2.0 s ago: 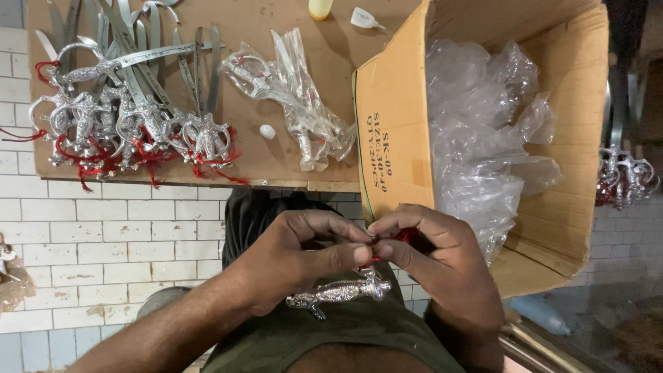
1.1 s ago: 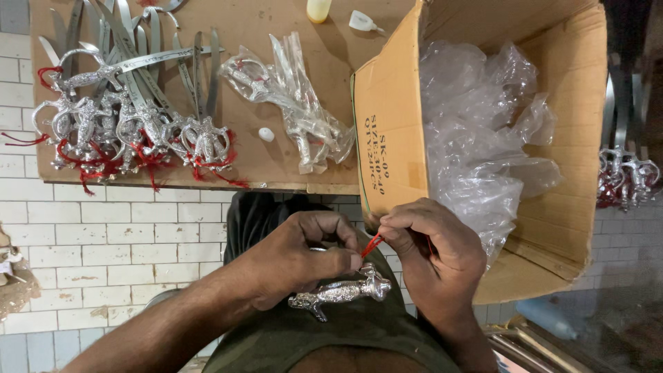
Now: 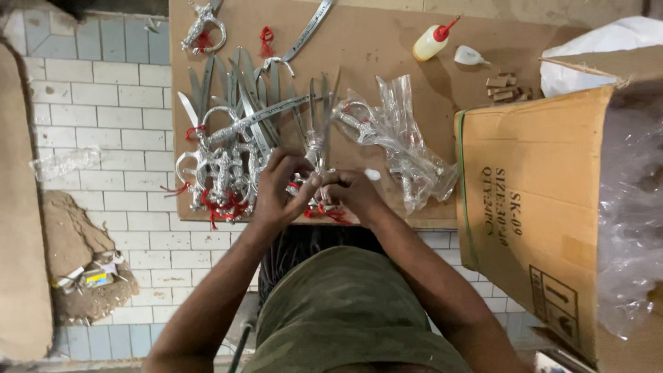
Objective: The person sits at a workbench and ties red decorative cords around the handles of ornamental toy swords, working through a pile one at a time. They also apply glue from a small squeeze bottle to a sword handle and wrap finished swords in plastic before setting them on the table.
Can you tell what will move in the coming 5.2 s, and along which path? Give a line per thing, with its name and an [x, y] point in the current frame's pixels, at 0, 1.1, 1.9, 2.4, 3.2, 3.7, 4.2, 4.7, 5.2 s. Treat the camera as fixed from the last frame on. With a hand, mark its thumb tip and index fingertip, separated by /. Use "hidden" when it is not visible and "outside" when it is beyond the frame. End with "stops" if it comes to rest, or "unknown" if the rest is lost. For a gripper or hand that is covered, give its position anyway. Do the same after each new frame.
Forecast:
silver toy sword with red cord: [324, 155] [194, 7] stops
silver toy sword with red cord: [375, 135] [375, 135] outside hidden outside hidden hidden hidden hidden
clear plastic sleeve: [365, 126] [365, 126] outside hidden hidden hidden hidden hidden outside
left hand: [323, 178]/[312, 164] outside [277, 51]/outside unknown
right hand: [320, 187]/[316, 186] outside outside unknown

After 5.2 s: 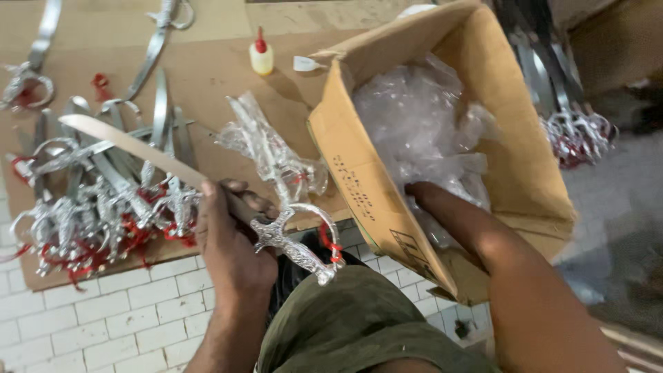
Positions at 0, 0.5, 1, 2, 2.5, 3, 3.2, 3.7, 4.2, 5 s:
silver toy sword with red cord: [238, 207] [105, 195] [34, 193] hidden hidden hidden hidden [36, 193] [85, 183] outside
clear plastic sleeve: [445, 192] [381, 235] [381, 235] [381, 235] [381, 235] [381, 235] [381, 235] hidden hidden hidden
silver toy sword with red cord: [271, 150] [271, 150] [271, 150] [271, 150] [271, 150] [271, 150] [271, 150] [271, 150] [268, 155] [245, 175]
clear plastic sleeve: [265, 142] [265, 142] [265, 142] [265, 142] [265, 142] [265, 142] [265, 142] [265, 142] [263, 147] [237, 164]
left hand: [203, 186]/[237, 188] [68, 161]/[113, 171] [18, 146]/[52, 162] unknown
right hand: [390, 209]/[393, 209] [340, 216]/[339, 183] [102, 300]/[110, 286] [97, 322]/[107, 324] [101, 324]/[117, 313] [122, 285]/[137, 278] [115, 272]/[119, 267] [164, 252]/[177, 236] [215, 187]/[226, 176] [207, 216]/[196, 207]

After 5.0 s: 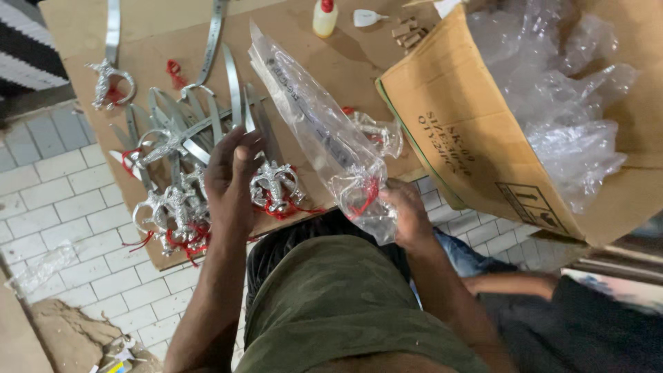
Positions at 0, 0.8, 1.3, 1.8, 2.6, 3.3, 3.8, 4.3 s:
silver toy sword with red cord: [329, 145] [303, 166] [299, 149] [309, 234] [469, 222] [465, 197] [331, 207] [255, 217]
clear plastic sleeve: [321, 135] [330, 151] [380, 136] [580, 82] outside outside stops
left hand: [242, 152]/[241, 132] [200, 157]/[200, 126] [330, 180]/[350, 165] [349, 344]/[358, 294] outside [661, 272]/[639, 220] [439, 287]/[433, 233] [261, 267]/[286, 257]
right hand: [386, 193]/[366, 185] [365, 201]/[359, 190] [424, 155]/[415, 140] [589, 155]/[570, 137] outside outside [497, 303]/[469, 278] [373, 291]/[355, 284]

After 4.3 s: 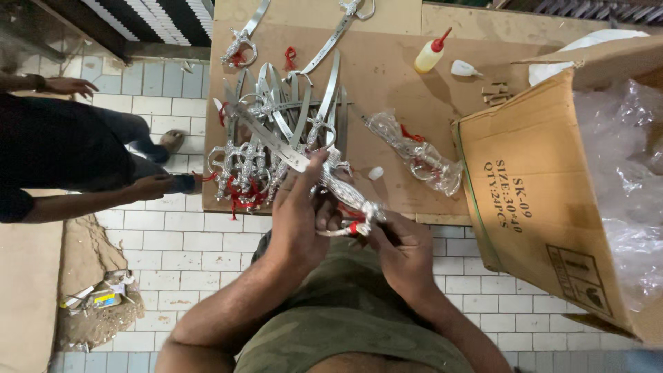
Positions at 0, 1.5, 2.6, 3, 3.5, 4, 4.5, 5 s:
silver toy sword with red cord: [306, 166] [276, 103] hidden hidden hidden hidden hidden hidden
silver toy sword with red cord: [414, 152] [434, 127] [339, 170] [319, 146] [308, 126] [391, 203] [392, 233] [491, 229]
clear plastic sleeve: [414, 152] [426, 117] [385, 212] [381, 207] outside [649, 238] outside outside
left hand: [317, 160]/[329, 166] [289, 118]/[269, 106] [375, 155]/[385, 156] [359, 121]/[373, 122] [353, 113]/[364, 113] [447, 205]/[459, 193] [412, 237]/[413, 224] [582, 232]/[597, 216]
right hand: [368, 222]/[359, 213] [426, 140]/[436, 132] [407, 209]/[430, 184] [467, 234]/[459, 236] outside [623, 206]/[624, 200] [625, 219]/[625, 221] outside

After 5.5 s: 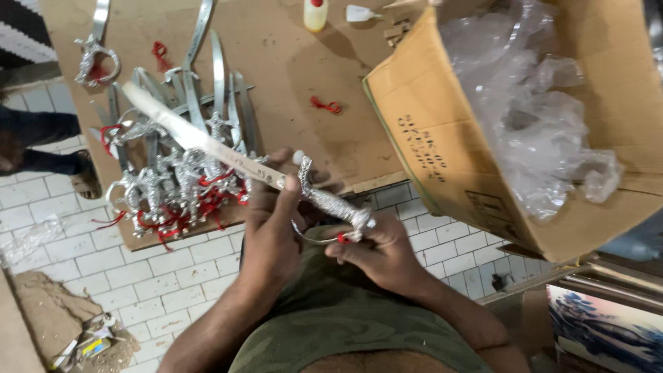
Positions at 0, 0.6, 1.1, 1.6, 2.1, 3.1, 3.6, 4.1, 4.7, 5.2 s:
silver toy sword with red cord: [275, 178] [102, 168] [140, 131] [139, 107] [139, 107] hidden hidden hidden hidden hidden
silver toy sword without cord: [200, 26] [200, 26] [200, 26] [200, 26] [200, 26] [196, 4] [217, 25] [238, 47] [259, 158] [199, 183]
loose red cord: [326, 105] [326, 105] [326, 105] [326, 105] [326, 105] [326, 105] [326, 105] [326, 105] [326, 105] [312, 97]
small white glue bottle: [298, 156] [298, 156] [298, 156] [298, 156] [298, 151] [352, 137] stops
left hand: [286, 179]/[290, 159] [131, 168]/[139, 162] [164, 144]/[142, 136] [132, 109]/[120, 122] [132, 119]/[105, 100] outside unknown
right hand: [332, 251]/[327, 239] [213, 240]/[208, 242] [187, 208]/[199, 184] [239, 157]/[258, 135] [249, 130]/[253, 119] [333, 203]/[351, 194] [342, 188]/[347, 182] [303, 159]/[305, 151] [240, 193]/[240, 190] [294, 95]/[300, 83]

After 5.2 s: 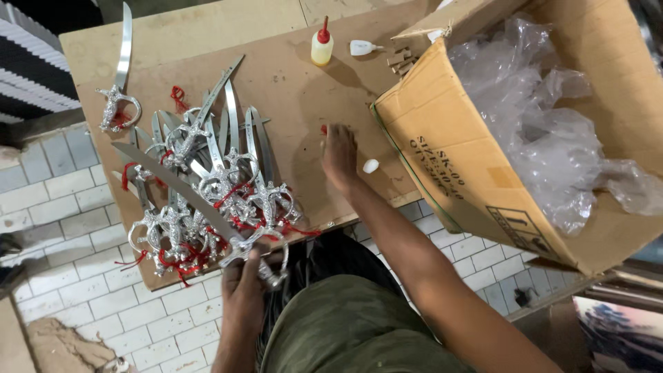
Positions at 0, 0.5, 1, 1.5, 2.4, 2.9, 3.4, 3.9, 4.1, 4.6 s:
silver toy sword without cord: [218, 223] [225, 201] [220, 189] [160, 205] [171, 235] [164, 264] [175, 256] [156, 257] [137, 251] [109, 221]
loose red cord: [325, 130] [317, 173] [359, 222] [349, 261] [268, 300] [248, 312] [231, 304] hidden hidden hidden
small blue and white box: hidden hidden hidden hidden [212, 282] [212, 282] [212, 282] [212, 282] [212, 282] [246, 198]
left hand: [254, 252]/[263, 245] [289, 237]/[278, 228] [281, 235]/[276, 217] [218, 261]/[222, 254] [206, 303]/[220, 295] [187, 323]/[212, 297] [196, 316]/[194, 325] [180, 315]/[184, 318] [172, 304]/[179, 304] [168, 271]/[170, 268]
right hand: [318, 133]/[323, 121] [339, 164]/[335, 167] [363, 255]/[357, 245] [326, 285]/[321, 276] [258, 324]/[257, 320] [268, 328]/[265, 325] [241, 336]/[258, 310] [195, 327]/[196, 311] [247, 253]/[274, 243] [287, 185]/[293, 188]

